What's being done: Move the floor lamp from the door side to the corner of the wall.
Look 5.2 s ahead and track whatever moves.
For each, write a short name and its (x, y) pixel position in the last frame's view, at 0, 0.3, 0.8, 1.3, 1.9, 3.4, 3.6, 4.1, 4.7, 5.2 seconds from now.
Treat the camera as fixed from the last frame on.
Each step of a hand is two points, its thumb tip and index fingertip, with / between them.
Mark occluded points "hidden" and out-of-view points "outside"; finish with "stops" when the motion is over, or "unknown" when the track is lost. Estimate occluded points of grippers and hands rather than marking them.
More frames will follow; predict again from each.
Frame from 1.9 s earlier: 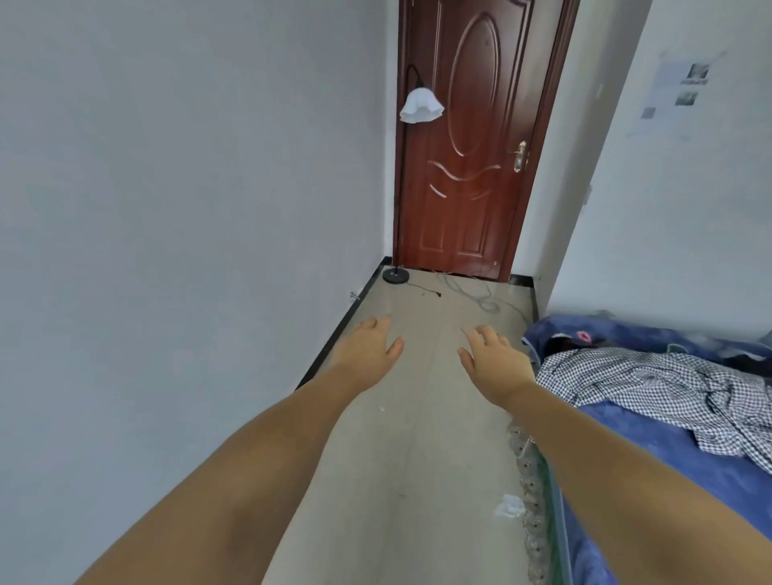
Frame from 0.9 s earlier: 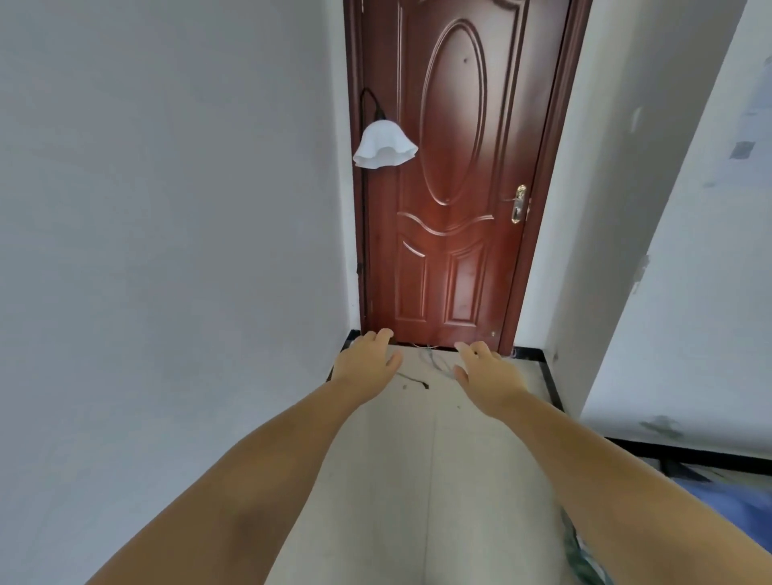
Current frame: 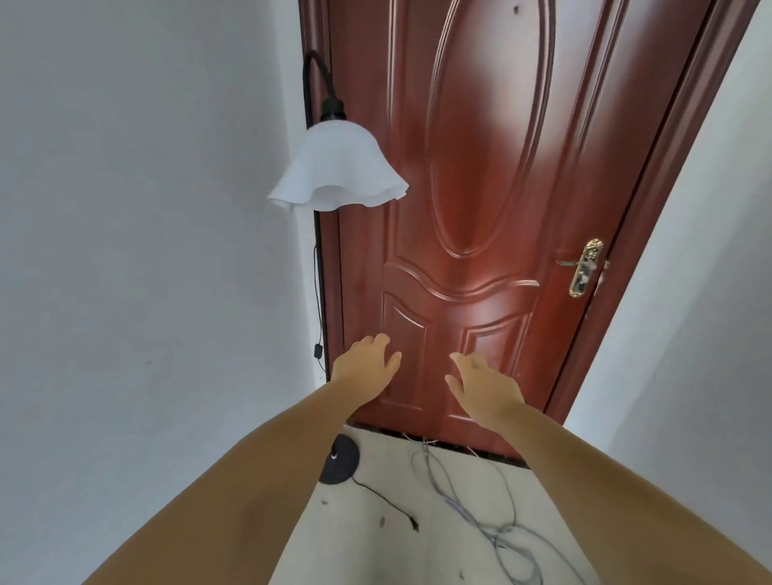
black floor lamp with white shade: (318, 259) (318, 259) (318, 259) (296, 305) (275, 322) hidden hidden hidden hidden hidden
black power cord with switch and plug: (381, 497) (381, 497) (381, 497) (381, 497) (357, 478) hidden hidden hidden hidden hidden
left hand: (397, 351)/(386, 340) (387, 315)/(377, 314) (353, 325)/(340, 333) (323, 331)/(330, 337) (311, 336)/(319, 339) unknown
right hand: (449, 373)/(452, 354) (424, 324)/(425, 315) (379, 333)/(378, 327) (324, 372)/(324, 364) (319, 378)/(321, 383) unknown

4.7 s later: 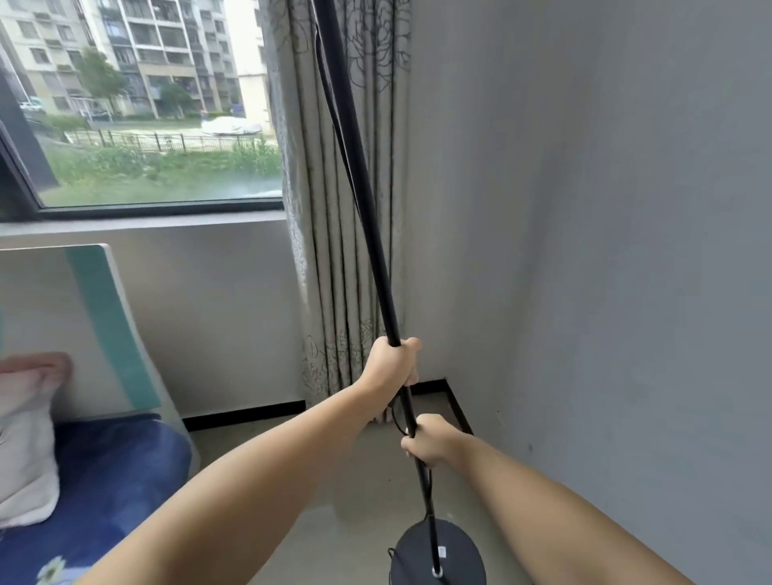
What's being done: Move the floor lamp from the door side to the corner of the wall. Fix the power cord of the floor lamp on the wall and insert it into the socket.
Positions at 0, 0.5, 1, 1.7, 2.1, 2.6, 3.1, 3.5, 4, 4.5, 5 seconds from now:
black floor lamp with white shade: (386, 304) (386, 242) (422, 266) (454, 294) (472, 325) (459, 329) stops
black power cord with switch and plug: (396, 420) (381, 321) (403, 349) (423, 353) (454, 336) (440, 363) (438, 388) (441, 382) (461, 376) (467, 357) (475, 372)
left hand: (413, 349)/(406, 364) (394, 271)/(388, 271) (431, 291)/(425, 290) (461, 315)/(451, 319) (467, 344)/(466, 341) (449, 366)/(448, 374) (452, 378)/(454, 388) (475, 371)/(479, 380) (481, 375)/(483, 381) (488, 356)/(487, 359) (488, 357)/(486, 361)
right hand: (406, 440)/(409, 447) (386, 336)/(388, 340) (417, 339)/(422, 336) (444, 356)/(443, 356) (450, 368)/(455, 370) (453, 383)/(463, 377) (436, 409)/(431, 421) (473, 401)/(467, 411) (482, 388)/(478, 389) (492, 364)/(485, 372) (502, 397)/(494, 399)

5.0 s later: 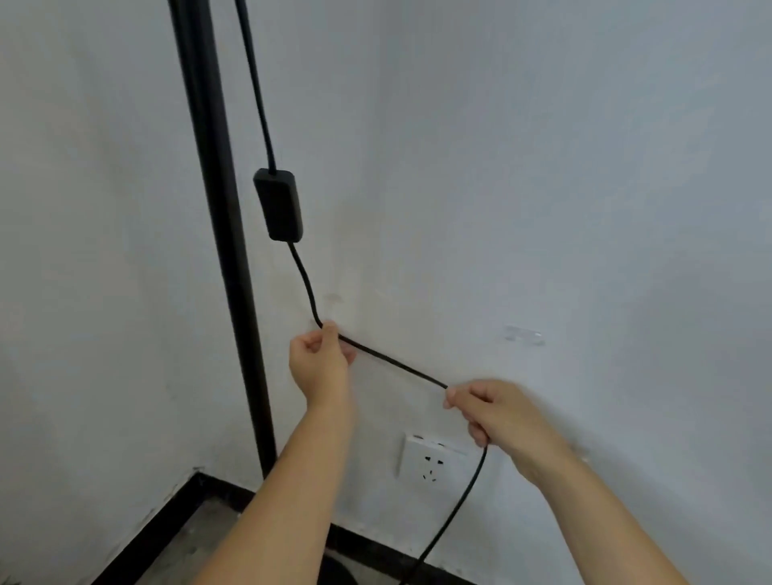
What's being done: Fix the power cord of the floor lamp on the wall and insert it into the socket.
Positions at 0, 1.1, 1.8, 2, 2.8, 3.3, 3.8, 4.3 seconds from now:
black power cord with switch and plug: (398, 363) (452, 342) (461, 336) (461, 336) (466, 334) (467, 326) (480, 318) (479, 313)
left hand: (328, 323)/(330, 335) (328, 321)/(328, 333) (325, 320)/(326, 332) (325, 319)/(326, 332) (327, 317)/(326, 335) (439, 512)/(452, 495) (438, 529)/(446, 549) (450, 534)/(443, 544)
right hand: (448, 390)/(444, 410) (543, 349)/(525, 375) (581, 483)/(559, 490) (572, 480)/(548, 484) (538, 474)/(515, 481) (483, 481)/(468, 486) (516, 515)/(507, 520) (537, 526)/(527, 533)

